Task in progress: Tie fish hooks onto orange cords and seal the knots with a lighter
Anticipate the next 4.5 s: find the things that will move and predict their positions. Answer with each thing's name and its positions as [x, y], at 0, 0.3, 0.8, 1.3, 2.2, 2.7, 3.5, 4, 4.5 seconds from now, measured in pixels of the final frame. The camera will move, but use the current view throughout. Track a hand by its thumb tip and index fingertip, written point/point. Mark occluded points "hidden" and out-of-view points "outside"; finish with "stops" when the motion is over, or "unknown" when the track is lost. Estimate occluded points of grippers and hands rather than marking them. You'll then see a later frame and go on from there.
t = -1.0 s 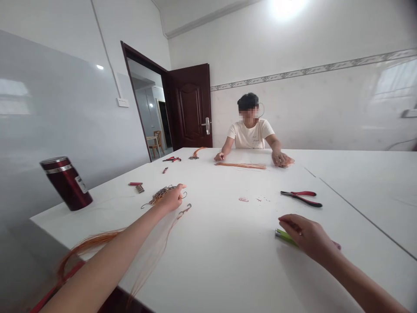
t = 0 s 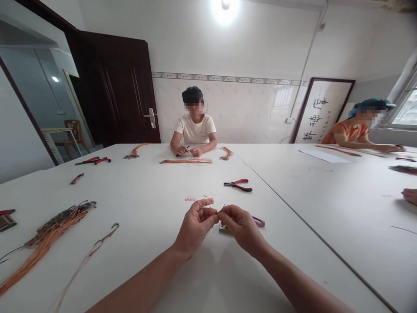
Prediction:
green lighter: [227, 230] [227, 230] [227, 230] [227, 230] [231, 218] [241, 205] [230, 218] [243, 203] [227, 218]
right hand: [222, 214]/[221, 221] [222, 215]/[222, 223] [223, 218]/[220, 214] [224, 216]/[225, 224] [234, 219]/[233, 222] [234, 204]/[233, 206] [221, 220]/[225, 226] [234, 200]/[236, 206] [217, 219]/[218, 223]

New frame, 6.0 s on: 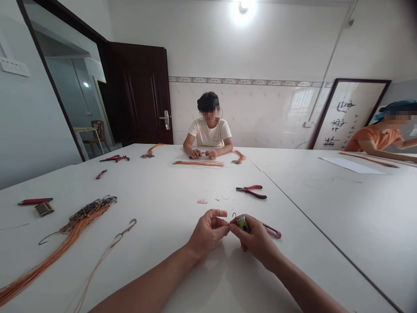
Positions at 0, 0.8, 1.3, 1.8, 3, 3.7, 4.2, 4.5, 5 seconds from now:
green lighter: [244, 224] [243, 223] [239, 218] [241, 224] [239, 226] [240, 228] [240, 229] [240, 230] [242, 233]
left hand: [232, 226]/[227, 215] [230, 223]/[226, 213] [227, 217]/[223, 210] [228, 219]/[224, 212] [229, 222]/[226, 214] [229, 222]/[225, 213] [229, 224]/[225, 214] [228, 225]/[226, 214] [234, 228]/[229, 216]
right hand: [231, 224]/[233, 229] [233, 222]/[237, 228] [235, 217]/[238, 228] [241, 211]/[241, 233] [239, 218]/[241, 234] [241, 215]/[240, 229] [238, 231]/[237, 233] [237, 230]/[234, 232] [238, 218]/[238, 226]

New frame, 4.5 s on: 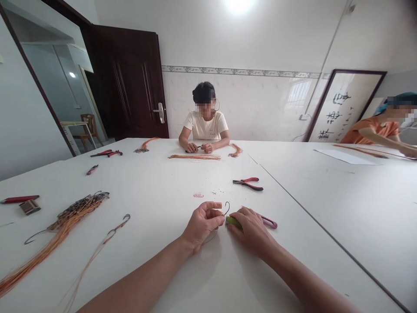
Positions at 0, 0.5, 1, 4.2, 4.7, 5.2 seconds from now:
fish hook with orange cord: [227, 209] [229, 213] [234, 215] [314, 197] stops
left hand: [223, 218]/[221, 207] [229, 221]/[224, 210] [229, 225]/[225, 210] unknown
right hand: [232, 222]/[230, 224] [233, 211]/[233, 218] [238, 210]/[239, 217] unknown

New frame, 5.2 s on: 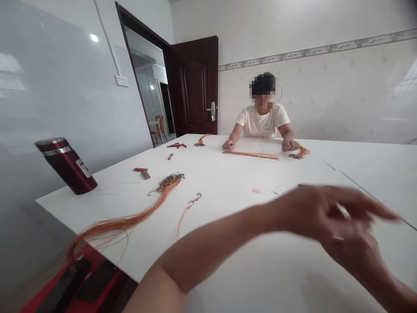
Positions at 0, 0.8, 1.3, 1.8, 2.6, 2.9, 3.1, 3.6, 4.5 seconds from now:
fish hook with orange cord: [198, 196] [196, 191] [218, 169] [292, 199] [297, 206] [294, 206] [297, 209] [296, 209] [289, 200]
green lighter: [310, 228] [310, 228] [311, 225] hidden hidden hidden hidden hidden [299, 215]
left hand: [368, 228]/[410, 224] [205, 190]/[205, 187] [222, 178]/[222, 165] [305, 209]/[295, 191] [297, 212]/[290, 199] [294, 213]/[287, 200] [296, 215]/[288, 202] [294, 212]/[286, 200] [288, 205]/[280, 196]
right hand: [317, 223]/[312, 205] [313, 218]/[304, 209] [305, 217]/[296, 210] [307, 211]/[296, 201] [300, 211]/[296, 216] [301, 212]/[295, 216] [299, 213]/[291, 213] [300, 211]/[297, 218] [314, 222]/[301, 218]

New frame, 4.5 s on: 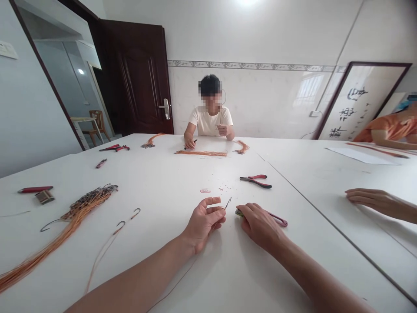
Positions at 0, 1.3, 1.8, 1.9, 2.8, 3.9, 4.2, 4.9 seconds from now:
fish hook with orange cord: [228, 203] [236, 212] [232, 206] stops
green lighter: [240, 213] [248, 217] [255, 216] [250, 217] [251, 215] [241, 221] [240, 220] [245, 216]
left hand: [225, 210]/[220, 201] [232, 221]/[225, 207] [227, 214]/[221, 203] [230, 217]/[223, 205] [227, 214]/[221, 205] stops
right hand: [249, 220]/[239, 218] [236, 217]/[239, 224] [240, 213]/[239, 214] [235, 216]/[234, 216] [238, 211]/[245, 224] [240, 208]/[244, 231] [241, 212]/[244, 230] [241, 205]/[243, 223]

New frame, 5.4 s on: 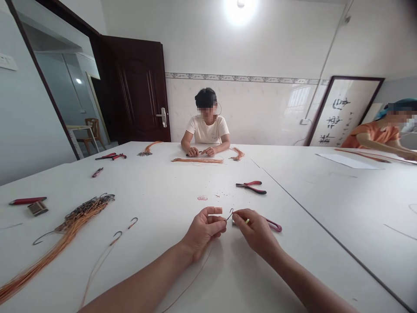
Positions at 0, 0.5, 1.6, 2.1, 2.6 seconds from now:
fish hook with orange cord: [230, 214] [234, 217] outside outside outside
left hand: [225, 223]/[221, 213] [228, 229]/[224, 216] [239, 244]/[238, 237] [241, 245]/[238, 236] [243, 240]/[238, 235]

